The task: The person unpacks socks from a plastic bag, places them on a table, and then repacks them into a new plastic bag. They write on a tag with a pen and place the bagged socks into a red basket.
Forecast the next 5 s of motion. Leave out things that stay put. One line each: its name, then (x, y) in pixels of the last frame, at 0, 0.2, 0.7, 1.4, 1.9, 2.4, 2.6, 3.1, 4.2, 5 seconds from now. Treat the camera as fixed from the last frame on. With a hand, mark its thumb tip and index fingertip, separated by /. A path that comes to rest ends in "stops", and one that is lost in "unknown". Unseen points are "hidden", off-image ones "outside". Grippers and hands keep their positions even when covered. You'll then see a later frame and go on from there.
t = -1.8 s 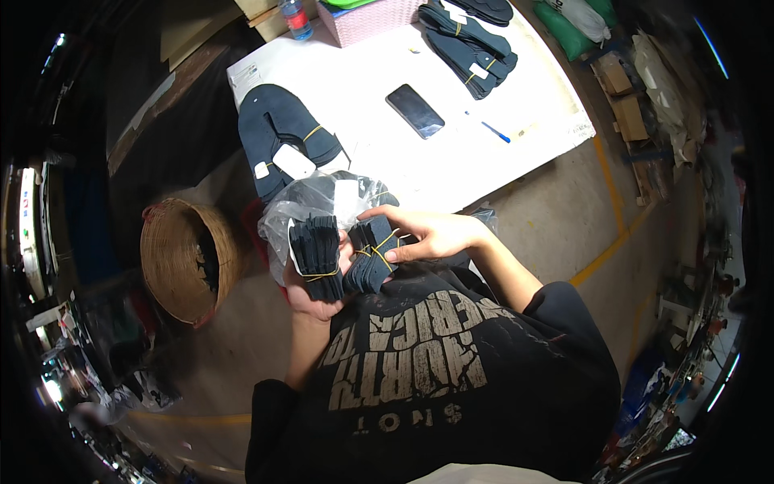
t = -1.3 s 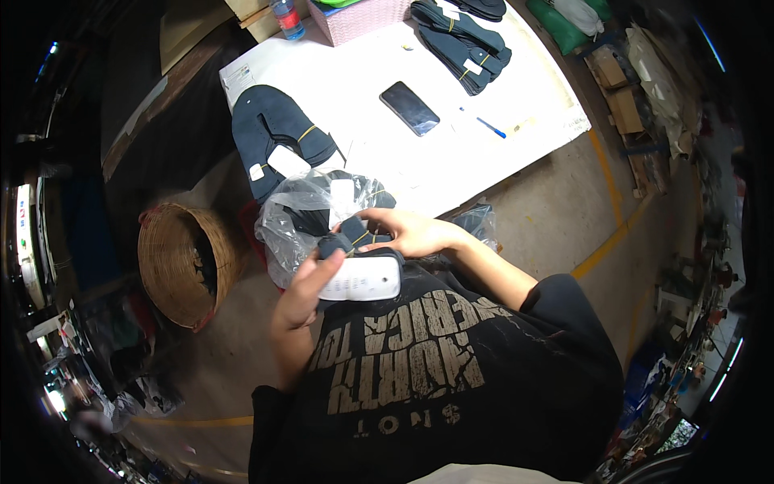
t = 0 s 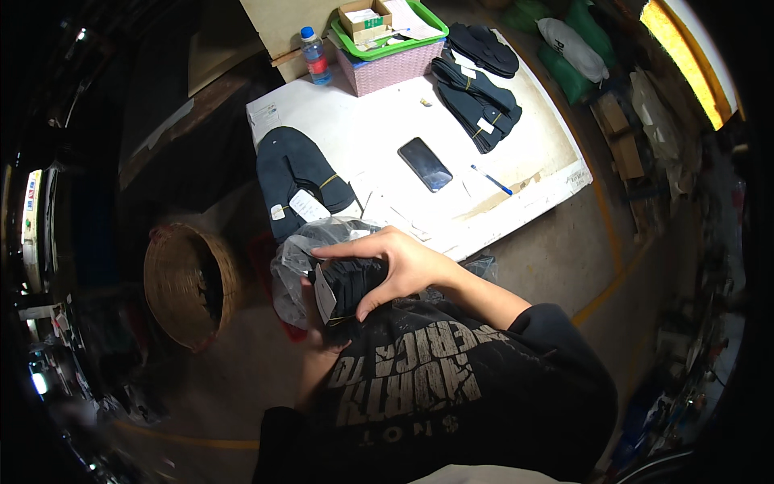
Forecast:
bundle of dark socks with white tag: (346, 288) (344, 290) (345, 281) (340, 255) (341, 246) (342, 247) (343, 253) (343, 252) (329, 277) (372, 278)
yellow rubber band: hidden hidden hidden hidden hidden hidden hidden outside hidden (386, 236)
left hand: (297, 276)/(338, 254) (292, 275)/(338, 262) (298, 277)/(336, 251) (359, 262)/(318, 245) (362, 258)/(313, 243) (360, 256)/(309, 243) (357, 257)/(308, 244) (351, 266)/(313, 247) (288, 277)/(327, 247) (380, 293)/(354, 251)
right hand: (357, 314)/(321, 260) (343, 295)/(326, 257) (354, 241)/(338, 228) outside (385, 5)/(385, 4) outside outside outside (366, 221)/(361, 234) (402, 233)/(371, 218)

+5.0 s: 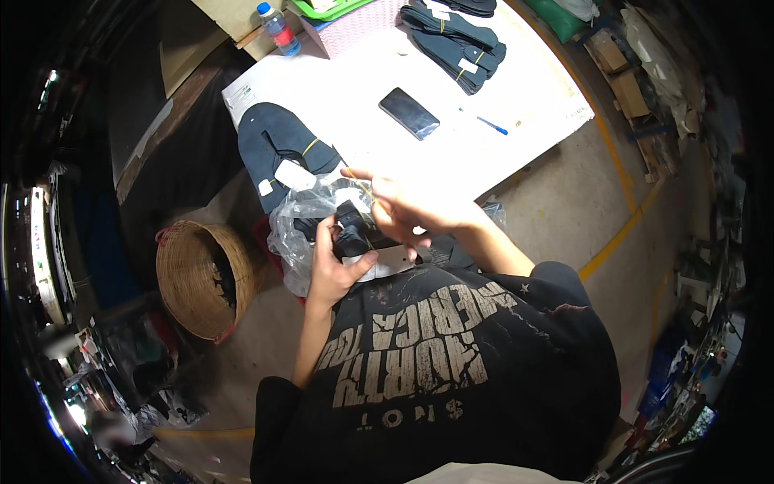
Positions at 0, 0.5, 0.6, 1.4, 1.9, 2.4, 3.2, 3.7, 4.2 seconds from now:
bundle of dark socks with white tag: (364, 238) (378, 257) (367, 254) (324, 254) (352, 236) (345, 244) (333, 249) (332, 239) (452, 154)
yellow rubber band: (364, 191) (340, 234) (334, 244) (379, 224) (328, 230) hidden hidden hidden hidden
open clear plastic bag of socks: (312, 220) (312, 220) (312, 220) (312, 220) (312, 220) (312, 220) (312, 220) (312, 220) (333, 225)
left hand: (374, 254)/(342, 214) (378, 261)/(372, 226) (360, 254)/(367, 227) (292, 242)/(342, 214) (346, 232)/(331, 215) (339, 227)/(339, 212) (338, 258)/(325, 234) (337, 245)/(326, 234) (337, 231)/(321, 208)
right hand: (377, 184)/(350, 175) (358, 243)/(331, 228) (373, 275)/(351, 257) (456, 143)/(419, 142) (408, 233)/(355, 172) (383, 234)/(339, 199) (354, 264)/(328, 208) (350, 257)/(337, 214) (462, 165)/(468, 131)

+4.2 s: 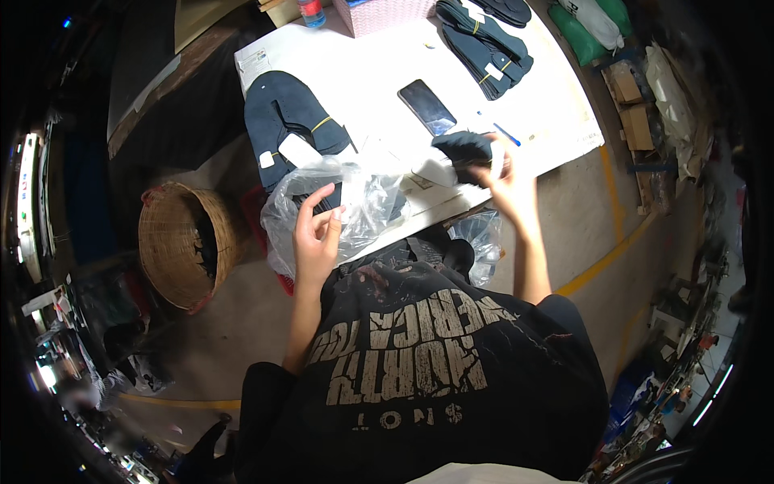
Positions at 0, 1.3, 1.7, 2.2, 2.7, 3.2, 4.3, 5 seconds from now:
bundle of dark socks with white tag: (468, 156) (543, 132) (543, 132) (543, 132) (543, 132) (543, 132) (546, 136) (546, 138)
knotted clear plastic bag of socks: (479, 242) (495, 266) (618, 206) (560, 93) (576, 113) stops
blue ballpoint pen: (501, 129) (501, 129) (501, 129) (501, 129) (497, 120) (570, 206) (576, 167) (577, 168)
blue pen cap: (515, 142) (515, 142) (515, 142) (515, 142) (518, 183) (518, 224) (509, 105) (509, 107)
left hand: (340, 216)/(326, 189) (333, 213)/(339, 201) (342, 200)/(342, 199) (335, 211)/(329, 211) (340, 227)/(323, 229) (529, 215)/(513, 220) (549, 136)/(532, 120) (548, 138)/(530, 122)
right hand: (476, 169)/(487, 136) (524, 276)/(521, 267) (649, 190)/(649, 188) (588, 96)/(585, 87) (501, 147)/(511, 146) (569, 191)/(566, 208) (566, 135)/(564, 149) (569, 137)/(564, 151)

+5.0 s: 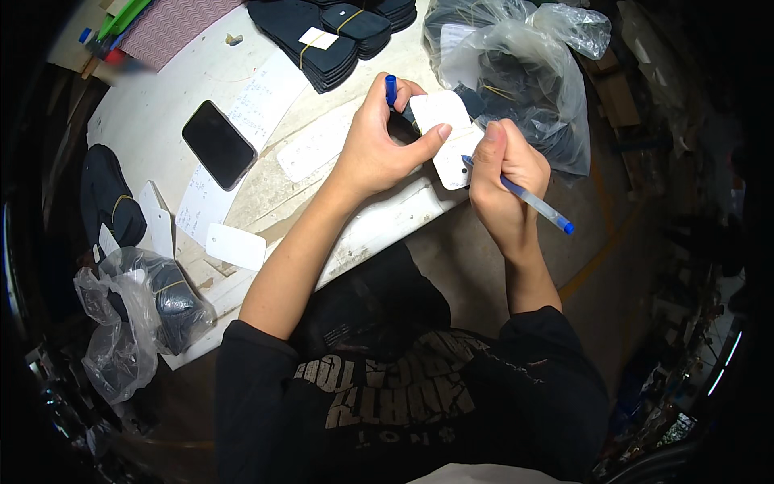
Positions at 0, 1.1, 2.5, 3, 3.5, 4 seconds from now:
blue ballpoint pen: (518, 194) (428, 247) (328, 170) (343, 188) (304, 357) (257, 361)
blue pen cap: (391, 90) (349, 59) (223, 106) (208, 93) (251, 284) (238, 370)
white handwritten tag: (312, 146) (312, 146) (305, 150) (292, 148) (242, 341) (209, 388)
left hand: (447, 132)/(401, 109) (375, 84)/(344, 81) (253, 155)/(197, 128) (212, 129)/(193, 139) (232, 352)/(237, 361) (219, 391)/(231, 405)
right hand: (486, 123)/(483, 157) (404, 225)/(394, 239) (293, 176)/(317, 135) (312, 154)/(313, 149) (274, 348)/(267, 349) (228, 354)/(232, 338)

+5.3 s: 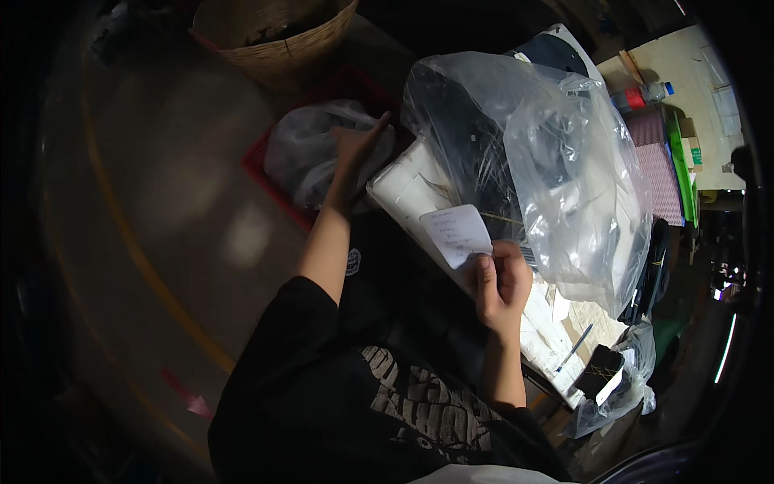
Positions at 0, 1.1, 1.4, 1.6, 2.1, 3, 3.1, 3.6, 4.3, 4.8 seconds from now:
blue pen cap: hidden hidden hidden hidden hidden (304, 190) (312, 181) (315, 178) (306, 163) (306, 156)
white handwritten tag: (457, 235) (443, 233) (444, 232) (445, 228) (434, 236) (332, 181) (336, 173) (337, 167) (323, 145) (315, 141)
translucent white carrier bag: (317, 148) (313, 151) (257, 155) (228, 202) (265, 248) stops
left hand: (378, 125)/(345, 131) (296, 188)/(299, 190) (183, 169)/(194, 162) (170, 204)/(180, 201) (263, 263)/(265, 273) (319, 189)/(313, 191) (325, 182)/(320, 186) (329, 174)/(320, 181) (319, 158)/(314, 163) (315, 152)/(314, 155)
right hand: (479, 255)/(478, 252) (469, 259)/(468, 252) (469, 256)/(470, 249) (471, 254)/(470, 249) (456, 270)/(457, 267) (413, 243)/(410, 223) (408, 240)/(405, 223) (418, 261)/(419, 257) (417, 243)/(417, 241) (423, 234)/(421, 233)

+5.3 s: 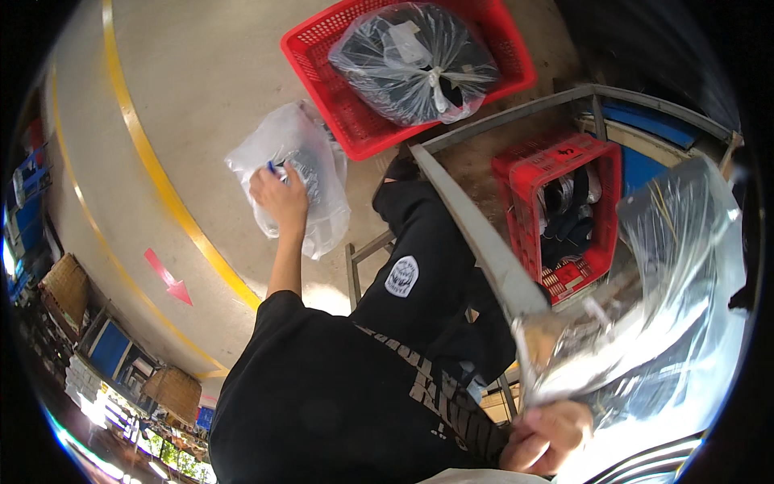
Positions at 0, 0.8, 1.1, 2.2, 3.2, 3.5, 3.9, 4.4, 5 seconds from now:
blue pen cap: (272, 168) (203, 220) (155, 296) (482, 254) (282, 213) (336, 204) (179, 326) (212, 335) (196, 326)
translucent white carrier bag: (294, 175) (278, 214) (261, 300) (371, 170) (361, 156) (373, 151) (369, 175) (376, 158) (371, 198)
left hand: (291, 166)/(274, 173) (228, 216)/(218, 212) (192, 301)/(173, 288) (475, 312)/(483, 271) (323, 216)/(293, 210) (362, 214)/(366, 200) (202, 341)/(214, 324) (226, 362)/(242, 345) (213, 352)/(226, 337)
right hand: (543, 427)/(537, 411) (540, 387)/(540, 385) (358, 394)/(365, 378) (363, 180)/(364, 160) (363, 160)/(354, 122) (426, 142)/(403, 84) (368, 163)/(355, 154) (392, 134)/(394, 118) (417, 200)/(409, 205)

